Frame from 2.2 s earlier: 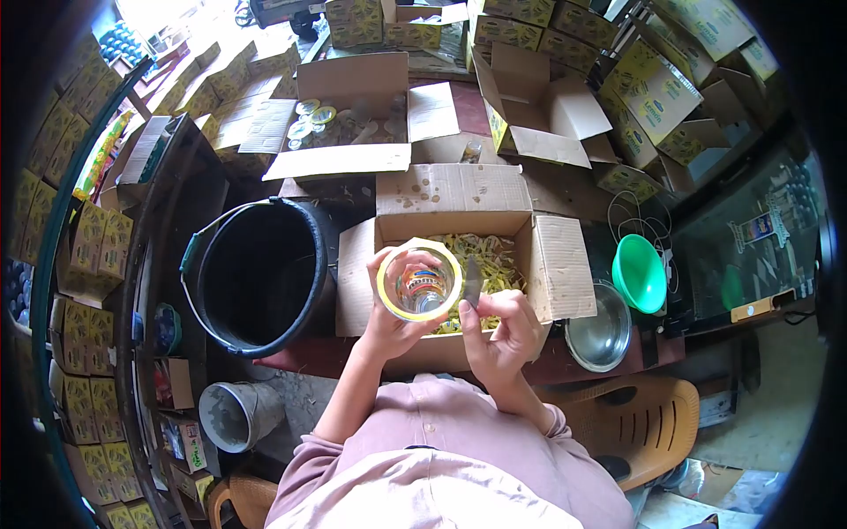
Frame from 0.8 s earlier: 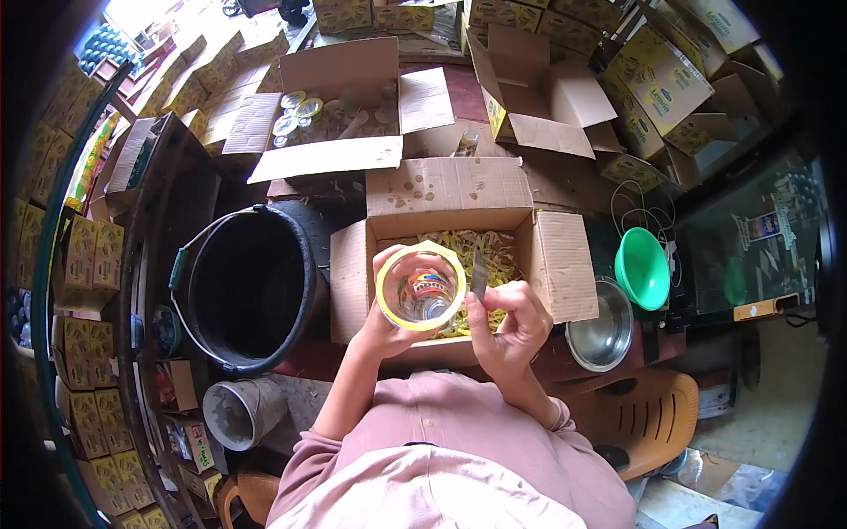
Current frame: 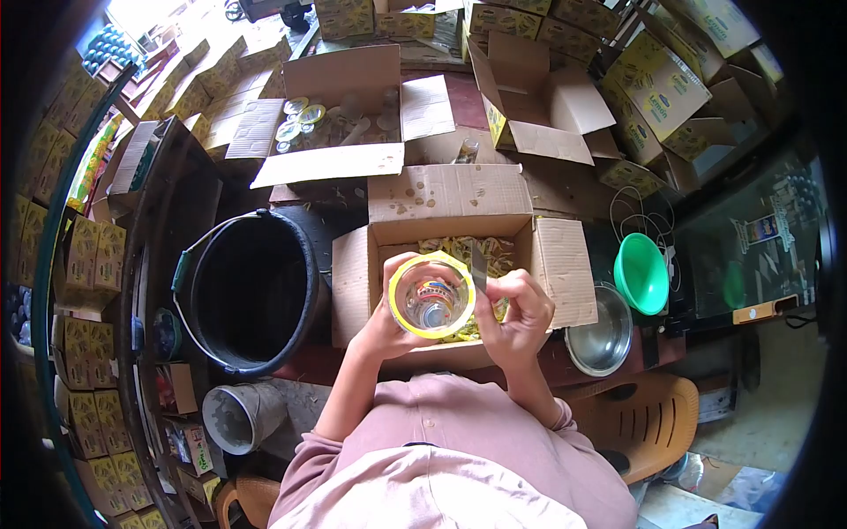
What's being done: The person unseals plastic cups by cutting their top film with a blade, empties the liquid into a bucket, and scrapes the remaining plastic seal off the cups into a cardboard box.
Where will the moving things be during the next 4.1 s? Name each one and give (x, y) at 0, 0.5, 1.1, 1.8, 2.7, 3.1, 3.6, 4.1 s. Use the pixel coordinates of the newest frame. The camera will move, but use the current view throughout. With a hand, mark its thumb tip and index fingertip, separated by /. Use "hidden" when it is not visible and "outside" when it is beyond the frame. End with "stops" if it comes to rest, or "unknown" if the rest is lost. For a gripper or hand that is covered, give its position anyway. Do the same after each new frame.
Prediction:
left hand: (446, 330)/(442, 272) (452, 337)/(442, 272) (461, 339)/(447, 270) (447, 307)/(432, 254) (448, 317)/(430, 261) (445, 323)/(432, 264) (450, 310)/(425, 255) (453, 319)/(431, 264)

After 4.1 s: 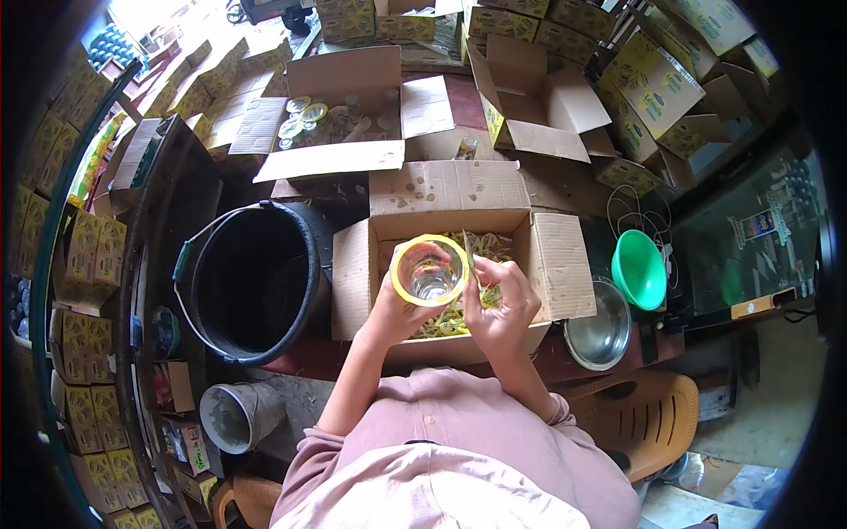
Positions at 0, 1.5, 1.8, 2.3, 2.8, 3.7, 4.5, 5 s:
left hand: (454, 301)/(432, 247) (452, 304)/(442, 249) (451, 310)/(443, 250) (450, 307)/(440, 250) (452, 316)/(447, 259) (443, 287)/(434, 252) (460, 305)/(443, 256) (460, 303)/(446, 253)

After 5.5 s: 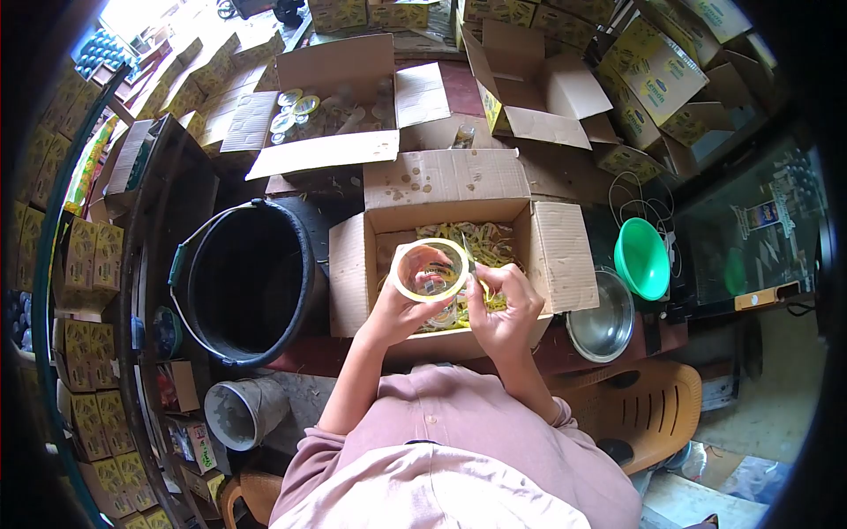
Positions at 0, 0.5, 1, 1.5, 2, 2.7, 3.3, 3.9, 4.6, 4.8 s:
clear plastic cup with yellow rim: (433, 278) (444, 285) (445, 291) (439, 276) (436, 278) (442, 284) (436, 281) (443, 286) (442, 285) (448, 292)
left hand: (451, 300)/(434, 248) (458, 317)/(453, 262) (461, 329)/(456, 265) (453, 298)/(441, 245) (456, 307)/(443, 255) (458, 318)/(451, 261) (463, 308)/(444, 255) (465, 320)/(454, 265) (459, 321)/(452, 262) (460, 330)/(461, 269)
right hand: (473, 280)/(477, 268) (485, 278)/(488, 269) (483, 281)/(488, 273) (482, 281)/(486, 268) (481, 282)/(484, 269) (482, 280)/(484, 267) (475, 287)/(484, 277) (484, 278)/(490, 269) (486, 288)/(490, 276) (491, 285)/(491, 274)

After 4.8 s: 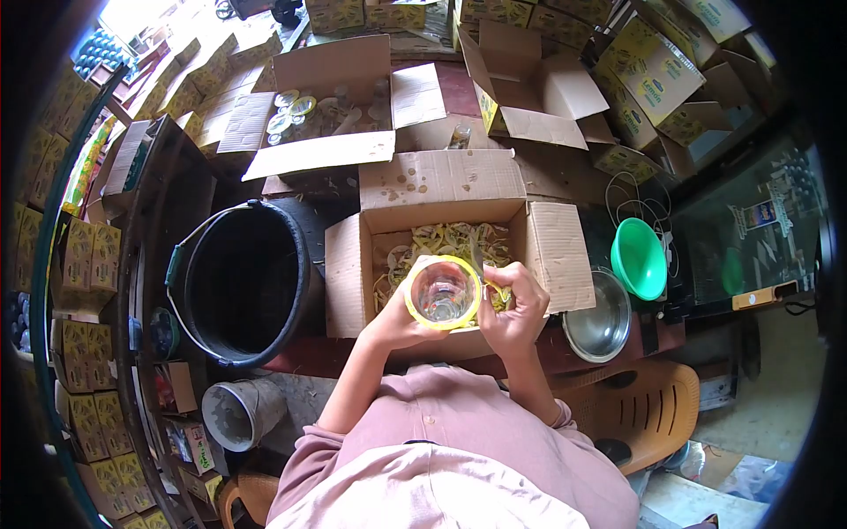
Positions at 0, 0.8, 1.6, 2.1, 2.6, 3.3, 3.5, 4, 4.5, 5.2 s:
clear plastic cup with yellow rim: (442, 292) (436, 275) (436, 282) (435, 283) (436, 286) (440, 291) (439, 289) (442, 295) (429, 286) (439, 276)
left hand: (455, 330)/(455, 269) (445, 306)/(438, 245) (462, 310)/(448, 258) (458, 317)/(449, 259) (452, 321)/(445, 259) (450, 328)/(449, 264) (448, 327)/(449, 266) (449, 335)/(451, 269) (447, 318)/(434, 253) (454, 305)/(439, 243)

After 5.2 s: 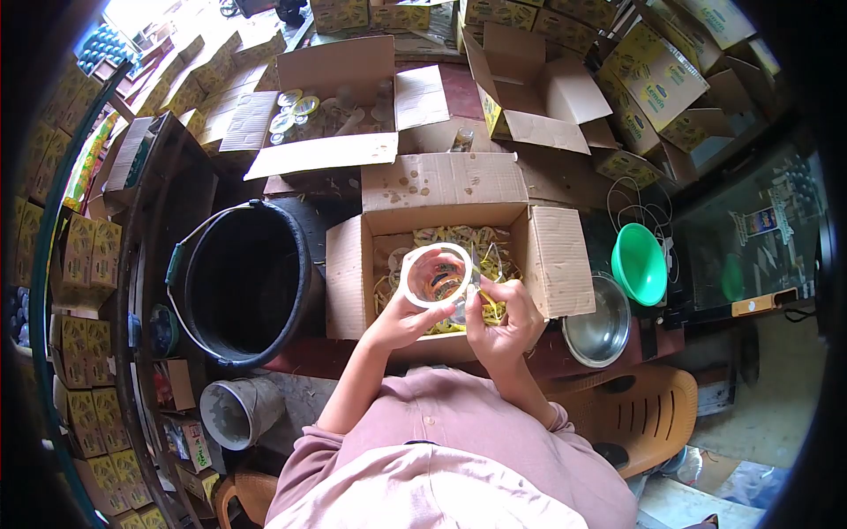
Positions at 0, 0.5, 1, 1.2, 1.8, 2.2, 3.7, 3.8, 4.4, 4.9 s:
clear plastic cup with yellow rim: (441, 280) (442, 281) (441, 283) (443, 286) (435, 304) (434, 318) (437, 363) (429, 360) (442, 365) (401, 340)
flat metal blade: (474, 268) (478, 269) (482, 273) (481, 270) (492, 275) (501, 280) (495, 302) (492, 305) (524, 332) (535, 336)
left hand: (455, 309)/(441, 247) (460, 312)/(440, 247) (459, 317)/(442, 252) (457, 323)/(445, 257) (433, 328)/(440, 265) (448, 352)/(431, 279) (469, 397)/(427, 327) (463, 389)/(423, 330) (465, 371)/(423, 346) (427, 349)/(370, 316)
right hand: (475, 293)/(480, 280) (477, 291)/(482, 280) (485, 291)/(489, 283) (485, 291)/(488, 282) (499, 286)/(492, 249) (503, 303)/(509, 285) (504, 308)/(510, 253) (501, 316)/(518, 255) (520, 335)/(541, 320) (532, 338)/(550, 327)

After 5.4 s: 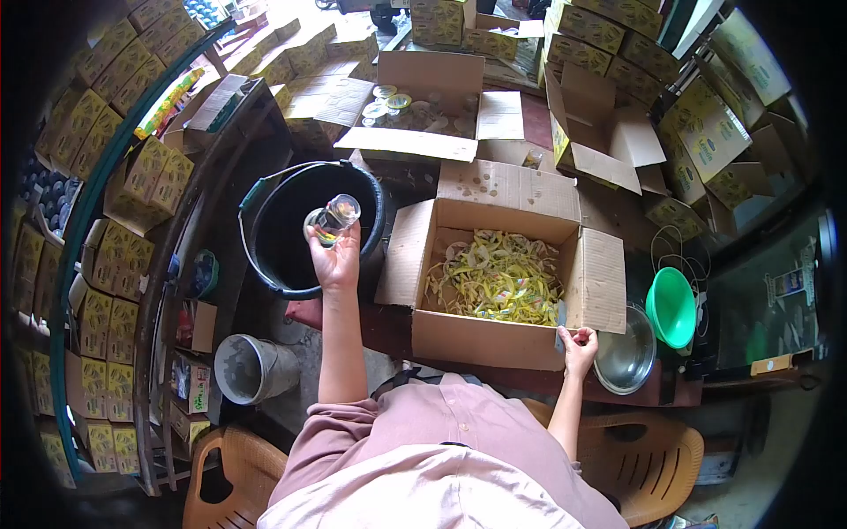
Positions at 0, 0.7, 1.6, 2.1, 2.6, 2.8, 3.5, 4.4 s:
clear plastic cup with yellow rim: (332, 221) (365, 201) (380, 191) (427, 157) (542, 136) (531, 158) (526, 174) (525, 179)
flat metal blade: (560, 325) (578, 331) (583, 323) (583, 323) hidden hidden hidden hidden
left hand: (306, 226)/(319, 209) (342, 205)/(374, 188) (343, 197)/(368, 180) (394, 170)/(414, 165) (499, 163)/(493, 152) (519, 158)/(511, 148) (513, 176)/(508, 172) (507, 180)/(506, 177)
right hand: (560, 327)/(576, 330) (581, 333)/(595, 338) (489, 235)/(519, 203) (451, 160)/(457, 148) (537, 135)/(548, 128) (529, 160)/(535, 146) (534, 178)/(534, 176) (533, 180)/(534, 182)

